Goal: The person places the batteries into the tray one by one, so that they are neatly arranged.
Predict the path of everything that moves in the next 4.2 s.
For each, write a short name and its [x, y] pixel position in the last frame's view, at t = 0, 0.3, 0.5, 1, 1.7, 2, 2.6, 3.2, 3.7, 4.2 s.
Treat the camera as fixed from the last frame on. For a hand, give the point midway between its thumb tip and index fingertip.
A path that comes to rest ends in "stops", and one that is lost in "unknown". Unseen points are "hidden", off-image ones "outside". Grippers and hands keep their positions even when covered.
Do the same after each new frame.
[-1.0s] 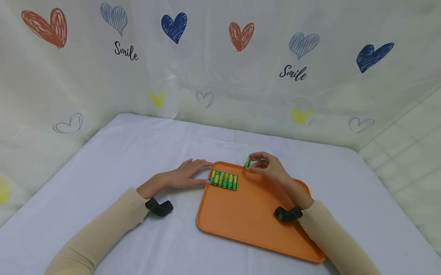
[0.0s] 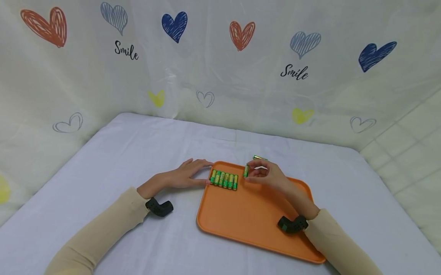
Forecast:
green and gold battery: [246, 172] [243, 178] [241, 181] stops
right hand: [253, 173] [250, 179] [248, 182] [247, 184] [246, 184] [247, 182] [248, 177] [253, 170] [263, 161] [266, 158]

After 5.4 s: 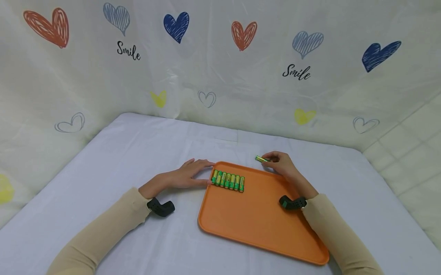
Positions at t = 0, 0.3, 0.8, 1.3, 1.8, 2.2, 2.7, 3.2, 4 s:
green and gold battery: [262, 160] [262, 159] [264, 155] [262, 158] [254, 164] [249, 169] [250, 178] [249, 180] [246, 184]
right hand: [269, 161] [269, 160] [271, 157] [269, 159] [262, 166] [258, 171] [258, 179] [257, 182] [254, 184]

